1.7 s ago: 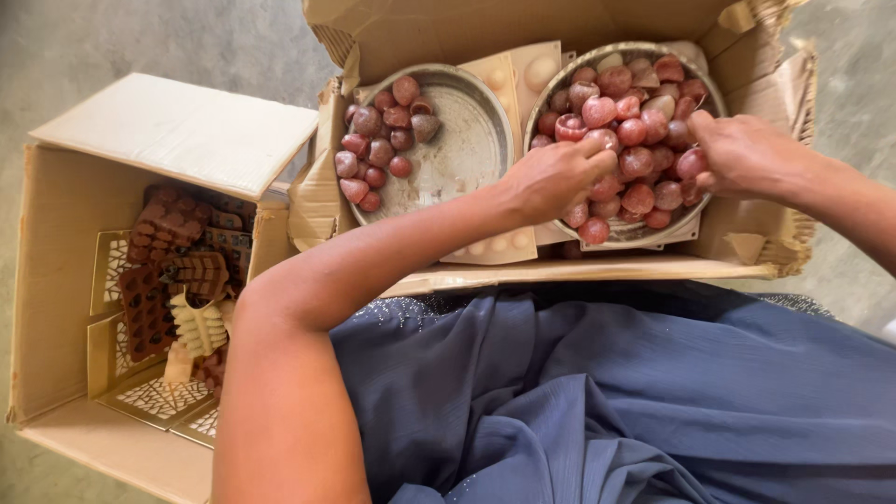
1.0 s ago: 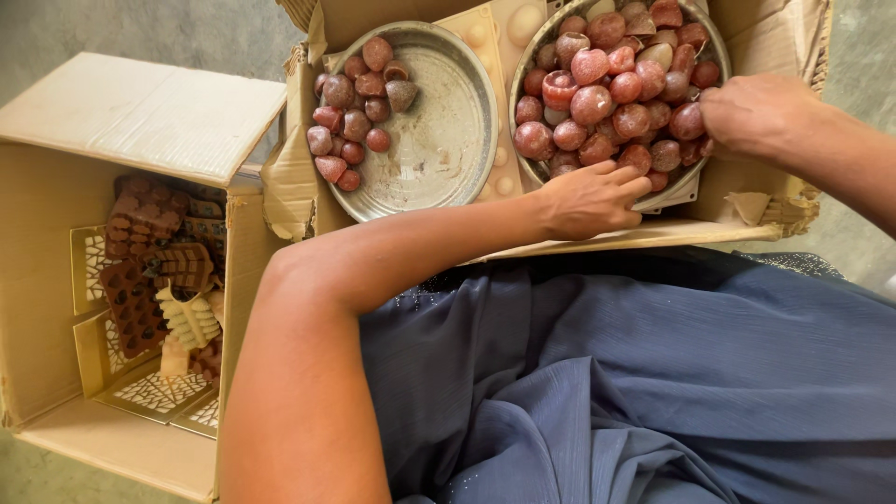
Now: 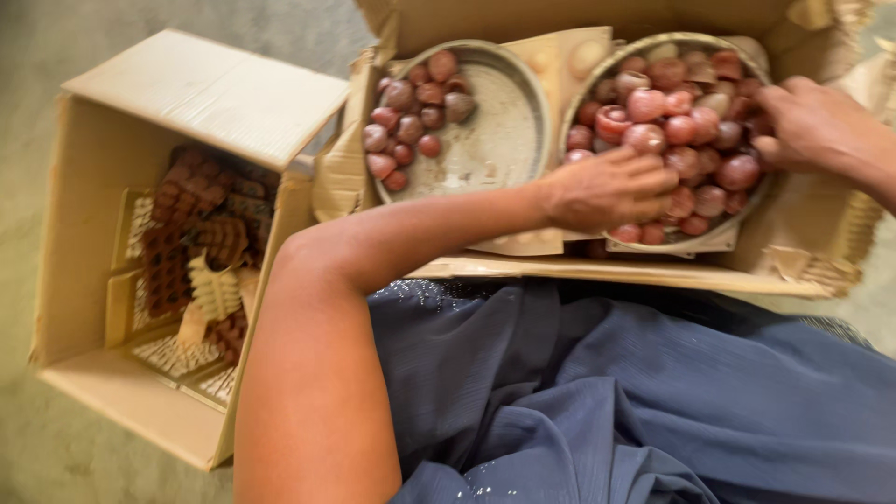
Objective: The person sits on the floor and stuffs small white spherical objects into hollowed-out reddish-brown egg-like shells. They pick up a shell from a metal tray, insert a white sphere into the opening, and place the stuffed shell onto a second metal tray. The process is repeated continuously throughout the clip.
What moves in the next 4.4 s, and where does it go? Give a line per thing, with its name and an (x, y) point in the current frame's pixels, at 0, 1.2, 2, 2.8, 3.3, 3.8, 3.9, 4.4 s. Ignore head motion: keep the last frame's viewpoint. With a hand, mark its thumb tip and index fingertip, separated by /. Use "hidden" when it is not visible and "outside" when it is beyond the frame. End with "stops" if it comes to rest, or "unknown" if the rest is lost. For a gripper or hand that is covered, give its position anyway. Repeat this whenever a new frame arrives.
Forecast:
handful of red and dark brown shells: (444, 87) (461, 91) (510, 94) (695, 72) (708, 12) (706, 41) (704, 45) (698, 48)
handful of reddish-brown shells: (396, 101) (424, 107) (455, 102) (455, 107) (555, 75) (669, 42) (664, 43) (654, 50)
left hand: (634, 214)/(661, 196) (461, 138)/(444, 68) (458, 145)/(465, 92) (457, 130)/(472, 95) (552, 88)/(554, 69) (674, 66)/(666, 24) (665, 69)/(665, 24) (635, 67)/(663, 28)
right hand: (761, 142)/(759, 100) (481, 143)/(463, 65) (505, 125)/(509, 97) (725, 82)/(686, 59) (688, 45)/(683, 28) (694, 54)/(693, 39) (689, 59)/(690, 45) (665, 66)/(688, 32)

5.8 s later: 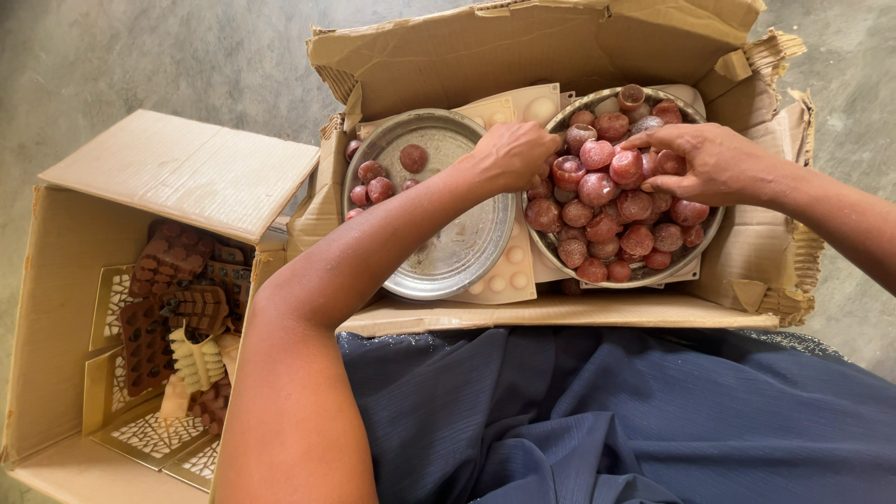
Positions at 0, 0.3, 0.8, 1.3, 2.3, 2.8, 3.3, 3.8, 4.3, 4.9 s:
large pear-shaped red shell: (669, 162) (673, 162) (692, 163) (695, 165) (708, 144) (705, 147) stops
few round reddish-brown shells: (413, 158) (413, 158) (413, 158) (413, 158) (413, 158) (413, 158) (447, 176) (468, 190) (672, 182) (624, 202)
few small hollow red shells: (379, 185) (379, 185) (379, 185) (379, 185) (402, 195) (410, 199) (414, 223) (420, 222) (487, 202) (569, 210)
left hand: (535, 165)/(539, 155) (540, 159)/(542, 149) (563, 160)/(560, 149) (597, 276)/(619, 274) (459, 152)/(452, 135) (443, 207)/(412, 139) (460, 228)/(447, 163) (448, 230)/(451, 190) (499, 217)/(520, 184) (567, 246)/(593, 210)
right hand: (651, 187)/(622, 145) (654, 184)/(635, 150) (691, 182)/(684, 151) (682, 170)/(680, 152) (670, 214)/(675, 169) (657, 216)/(676, 188) (473, 202)/(453, 166) (483, 206)/(473, 182) (668, 213)/(669, 177) (633, 242)/(610, 214)

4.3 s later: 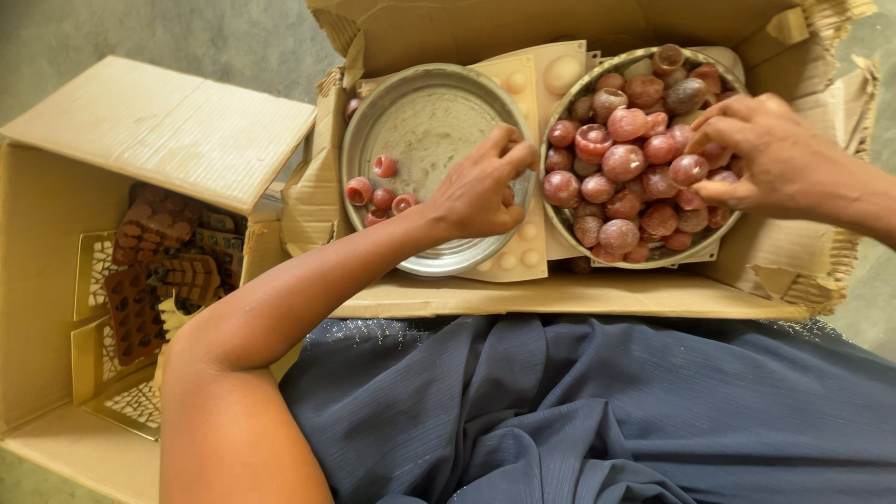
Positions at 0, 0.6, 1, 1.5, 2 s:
few round reddish-brown shells: (704, 164) (649, 186) (617, 207) stops
few small hollow red shells: (501, 193) (591, 202) (587, 213) (579, 205) (570, 157)
left hand: (511, 203)/(535, 166) (585, 235)/(613, 194) (595, 236)/(620, 178) (598, 176)/(584, 210) (577, 181)/(589, 146)
right hand: (695, 196)/(698, 154) (656, 229)/(632, 197) (627, 233)/(611, 190) (628, 226)/(615, 177) (660, 186)/(657, 153)

